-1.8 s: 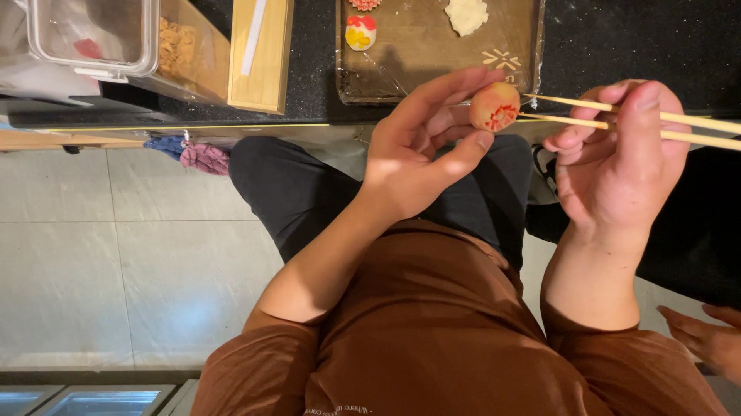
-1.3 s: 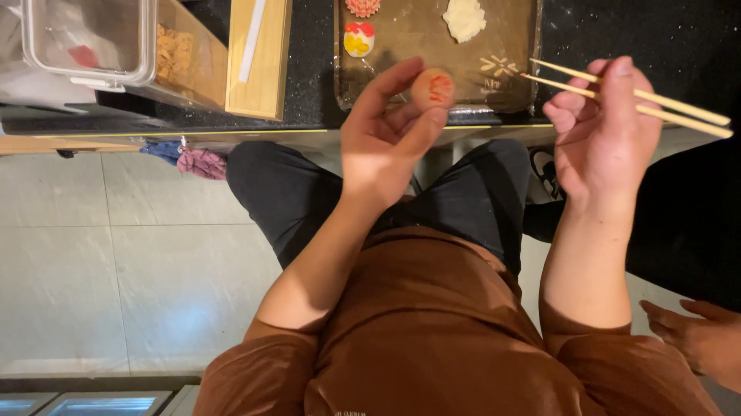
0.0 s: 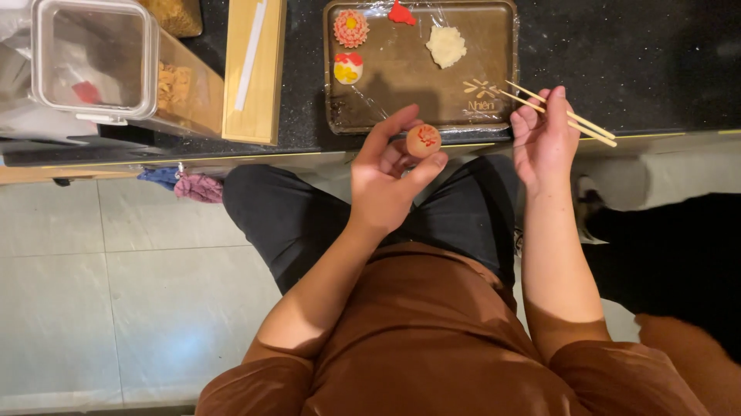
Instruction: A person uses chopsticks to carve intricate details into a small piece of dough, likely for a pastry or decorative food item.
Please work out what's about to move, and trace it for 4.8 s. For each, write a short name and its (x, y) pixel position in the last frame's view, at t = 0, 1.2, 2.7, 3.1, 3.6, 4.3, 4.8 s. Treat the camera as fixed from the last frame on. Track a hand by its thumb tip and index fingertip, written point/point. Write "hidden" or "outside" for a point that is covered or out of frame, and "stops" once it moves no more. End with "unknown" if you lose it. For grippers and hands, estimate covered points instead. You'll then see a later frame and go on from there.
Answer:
pair of pointed wooden chopsticks: (559, 114) (634, 128) (593, 115) (636, 133) (634, 76) (671, 88) (575, 137)
right hand: (560, 90)/(543, 93) (629, 96)/(604, 99) (576, 97)/(558, 85) (611, 115)/(595, 110) (613, 53)/(604, 62) (653, 60)/(651, 64) (556, 116)/(564, 112)

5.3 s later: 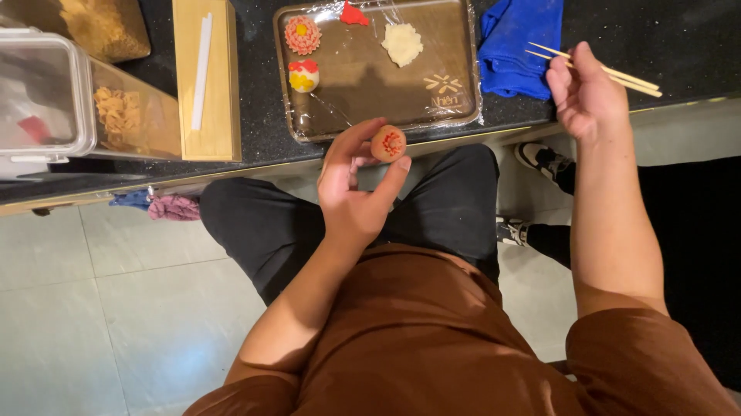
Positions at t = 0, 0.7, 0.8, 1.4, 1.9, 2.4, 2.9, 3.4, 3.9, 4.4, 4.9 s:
peach dough ball with red carved petals: (388, 143) (389, 143) (390, 142) (408, 114) (424, 111) (429, 119) (409, 142) (415, 148) (416, 149) (417, 147) (396, 143)
pair of pointed wooden chopsticks: (594, 69) (593, 100) (553, 113) (588, 134) (597, 141) (606, 161) (552, 187) (546, 194) (543, 197) (544, 194) (561, 168)
left hand: (403, 161)/(381, 128) (403, 160)/(382, 127) (403, 160)/(382, 125) (428, 137)/(395, 92) (436, 145)/(404, 82) (455, 154)/(411, 77) (432, 170)/(395, 115) (439, 176)/(400, 117) (438, 178)/(402, 121) (437, 181)/(402, 117) (420, 175)/(378, 117)
right hand: (580, 45)/(570, 55) (568, 73)/(565, 75) (533, 88)/(535, 89) (637, 125)/(607, 115) (623, 124)/(593, 117) (651, 156)/(611, 142) (592, 191)/(570, 166) (572, 196)/(558, 170) (559, 199)/(551, 173) (561, 194)/(553, 172) (610, 166)/(573, 151)

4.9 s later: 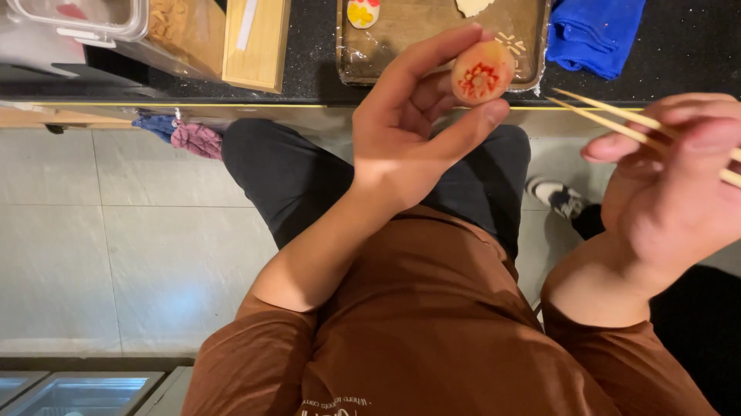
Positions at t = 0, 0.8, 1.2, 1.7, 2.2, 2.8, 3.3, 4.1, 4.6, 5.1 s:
peach dough ball with red carved petals: (483, 73) (477, 87) (482, 91) (482, 92) (482, 93) (488, 103) (492, 113) (494, 118) (489, 110) (488, 107)
pair of pointed wooden chopsticks: (654, 132) (635, 130) (627, 129) (622, 129) (621, 127) (624, 134) (626, 138) stops
left hand: (501, 114)/(471, 38) (501, 110)/(478, 50) (506, 113)/(483, 60) (505, 115)/(483, 61) (506, 119)/(484, 63) (508, 132)/(493, 72) (512, 146)/(499, 84) (513, 148)/(502, 87) (509, 131)/(494, 76) (509, 129)/(493, 72)
right hand: (723, 129)/(669, 116) (677, 111)/(645, 109) (662, 112)/(637, 111) (659, 112)/(629, 111) (650, 112)/(626, 110) (661, 117)/(626, 113) (672, 112)/(630, 120) (667, 116)/(621, 143) (668, 132)/(627, 131) (676, 125)/(632, 132)

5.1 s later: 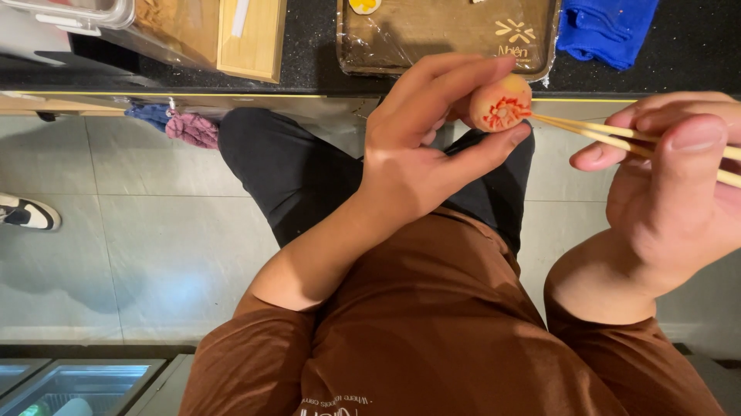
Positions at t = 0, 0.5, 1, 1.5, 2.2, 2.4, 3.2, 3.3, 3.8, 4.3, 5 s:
peach dough ball with red carved petals: (500, 104) (472, 88) (476, 78) (470, 87) (481, 86) (488, 94) (480, 102) (480, 102) (480, 102) (478, 99) (478, 125)
pair of pointed wooden chopsticks: (644, 142) (731, 52) (708, 6) (711, 25) (704, 83) (651, 153) (631, 153) (631, 152) (632, 150) (629, 154) (646, 152)
left hand: (521, 127)/(508, 67) (488, 114)/(476, 44) (489, 112)/(477, 44) (491, 116)/(472, 51) (496, 117)/(476, 56) (504, 124)/(486, 62) (497, 131)/(474, 71) (496, 130)/(476, 71) (498, 135)/(474, 68) (495, 128)/(470, 67) (500, 158)/(477, 90)
right hand: (702, 127)/(651, 131) outside outside outside/(682, 9) outside/(733, 61) (702, 155)/(669, 123) (657, 145)/(632, 122) (652, 142)/(630, 123) (650, 141)/(625, 119) (668, 143)/(622, 133) (575, 104)/(570, 134)

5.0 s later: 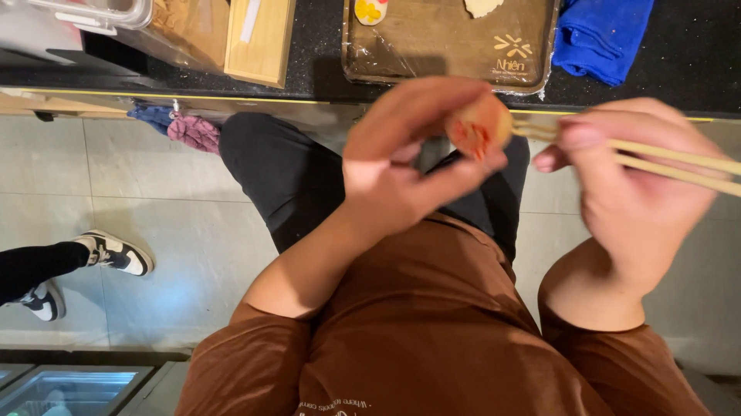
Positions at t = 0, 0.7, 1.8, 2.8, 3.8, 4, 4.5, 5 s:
peach dough ball with red carved petals: (479, 125) (542, 188) (468, 102) (469, 109) (473, 116) (475, 116) (474, 108) (471, 106)
pair of pointed wooden chopsticks: (637, 155) (583, 159) (616, 135) (611, 146) (618, 151) stops
left hand: (499, 157)/(479, 92) (550, 216)/(545, 152) (486, 127)/(461, 77) (489, 137)/(464, 82) (493, 148)/(468, 89) (496, 149)/(471, 91) (493, 136)/(468, 82) (489, 132)/(466, 79)
right hand: (571, 109)/(565, 137) (505, 133)/(512, 146) (629, 105)/(601, 123) (613, 126)/(586, 123) (629, 123)/(587, 134) (633, 126)/(587, 137) stops

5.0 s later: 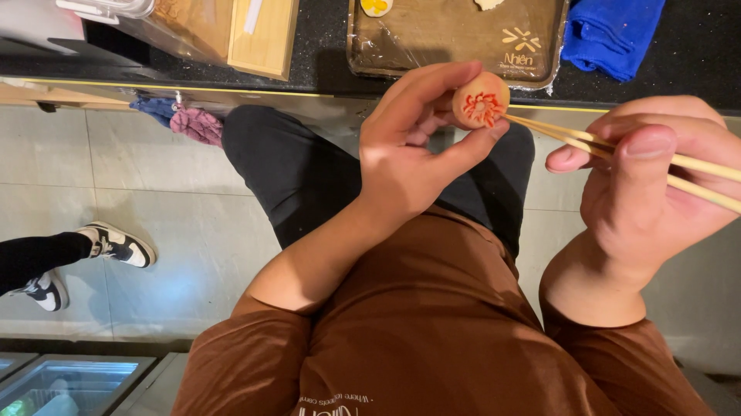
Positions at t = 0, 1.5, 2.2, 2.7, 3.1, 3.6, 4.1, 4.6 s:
peach dough ball with red carved petals: (480, 101) (490, 109) (491, 111) (489, 113) (489, 114) (484, 110) stops
pair of pointed wooden chopsticks: (632, 155) (720, 72) (634, 163) (630, 166) stops
left hand: (498, 128)/(475, 73) (504, 132)/(496, 74) (509, 137)/(495, 76) (507, 141)/(493, 77) (508, 142)/(492, 78) (501, 134)/(484, 77) stops
right hand: (652, 128)/(602, 136) outside/(737, 50) (658, 150)/(621, 136) (642, 154)/(606, 142) (637, 156)/(602, 143) (661, 146)/(645, 146) (648, 138)/(626, 155) (640, 140)/(599, 143)

